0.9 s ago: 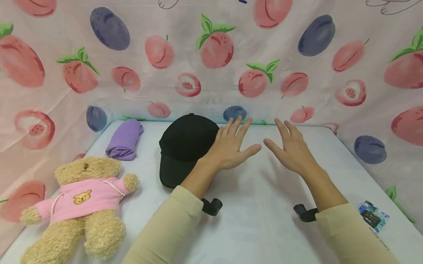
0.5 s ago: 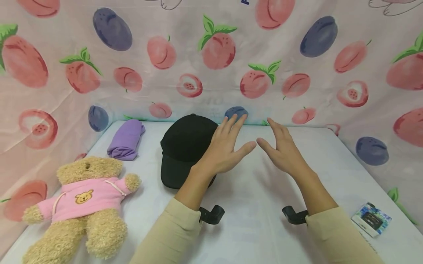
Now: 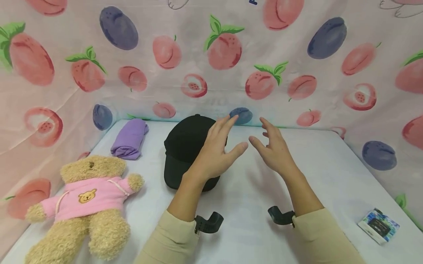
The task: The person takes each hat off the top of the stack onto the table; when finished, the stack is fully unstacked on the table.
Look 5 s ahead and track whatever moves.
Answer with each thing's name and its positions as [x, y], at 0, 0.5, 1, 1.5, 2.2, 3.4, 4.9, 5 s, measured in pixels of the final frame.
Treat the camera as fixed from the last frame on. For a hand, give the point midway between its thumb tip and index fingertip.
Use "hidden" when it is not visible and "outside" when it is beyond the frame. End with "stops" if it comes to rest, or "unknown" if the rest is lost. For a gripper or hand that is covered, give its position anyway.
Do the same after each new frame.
plain black baseball cap: [192, 150] [192, 150] [192, 150] [192, 150] [193, 150] [201, 140] [229, 128] [234, 128]
left hand: [242, 129] [221, 124] [201, 121] [176, 122] [171, 143] [181, 134] [210, 125] [213, 125]
right hand: [256, 127] [243, 125] [234, 125] [227, 132] [221, 141] [228, 131] [256, 118] [259, 118]

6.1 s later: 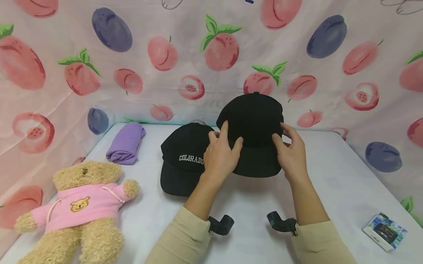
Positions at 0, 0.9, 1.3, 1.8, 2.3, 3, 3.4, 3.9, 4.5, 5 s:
plain black baseball cap: [252, 134] [267, 141] [275, 142] [280, 145] [284, 148] [290, 149] [291, 151] [297, 151] [300, 151] [303, 151]
left hand: [235, 128] [250, 134] [257, 136] [262, 141] [266, 144] [273, 147] [276, 150] [280, 152] [283, 157] [284, 163]
right hand: [279, 127] [293, 135] [301, 135] [306, 138] [309, 141] [312, 142] [308, 145] [311, 146] [314, 146] [320, 145]

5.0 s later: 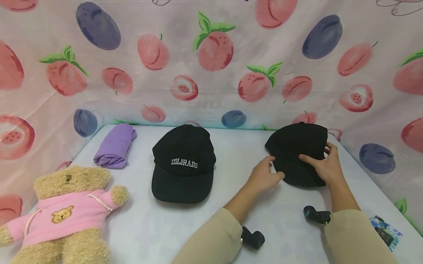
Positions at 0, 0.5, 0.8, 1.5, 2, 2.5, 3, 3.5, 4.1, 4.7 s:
plain black baseball cap: [299, 153] [300, 153] [302, 154] [305, 153] [308, 151] [311, 150] [313, 148] [316, 145] [319, 144] [320, 144]
left hand: [279, 165] [273, 169] [268, 169] [261, 167] [253, 165] [248, 159] [233, 148] [198, 131] [170, 132] [164, 146]
right hand: [315, 147] [317, 148] [319, 148] [323, 148] [327, 145] [329, 142] [331, 144] [334, 146] [336, 151] [337, 153]

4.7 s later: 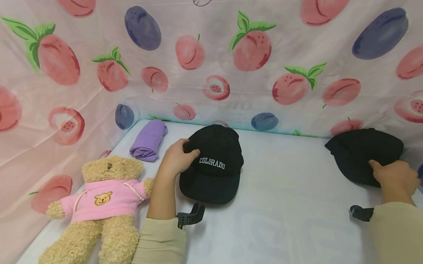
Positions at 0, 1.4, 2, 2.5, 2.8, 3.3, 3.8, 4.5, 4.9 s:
right hand: [388, 168] [380, 154] [361, 147] [348, 144] [338, 144] [321, 144] [304, 145] [279, 147] [270, 148]

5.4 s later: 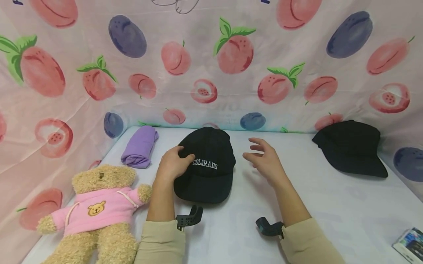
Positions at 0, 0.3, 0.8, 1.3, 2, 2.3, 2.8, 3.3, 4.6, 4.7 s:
black COLORADO baseball cap: [205, 164] [205, 164] [205, 164] [205, 163] [205, 160] [205, 158] [207, 155] [214, 150] [236, 147] [238, 146]
left hand: [188, 150] [189, 150] [188, 150] [188, 149] [187, 148] [187, 146] [187, 142] [195, 137] [215, 136] [216, 136]
right hand: [247, 146] [239, 150] [230, 157] [228, 158] [229, 154] [230, 152] [232, 148] [240, 143] [261, 138] [263, 137]

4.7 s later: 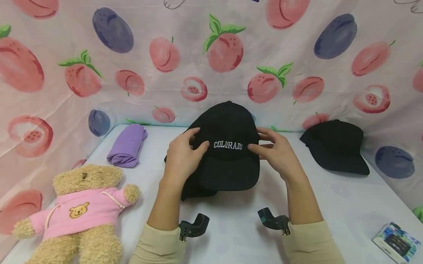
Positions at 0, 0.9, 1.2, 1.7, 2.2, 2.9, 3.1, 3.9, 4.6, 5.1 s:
black COLORADO baseball cap: [227, 145] [240, 145] [244, 146] [246, 147] [250, 148] [261, 150] [265, 150] [274, 153] [278, 154] [281, 153]
left hand: [205, 135] [218, 136] [222, 136] [225, 138] [230, 138] [241, 141] [244, 142] [254, 144] [258, 147] [261, 146]
right hand: [252, 136] [264, 136] [266, 136] [268, 138] [272, 140] [282, 143] [285, 143] [295, 146] [299, 148] [299, 148]

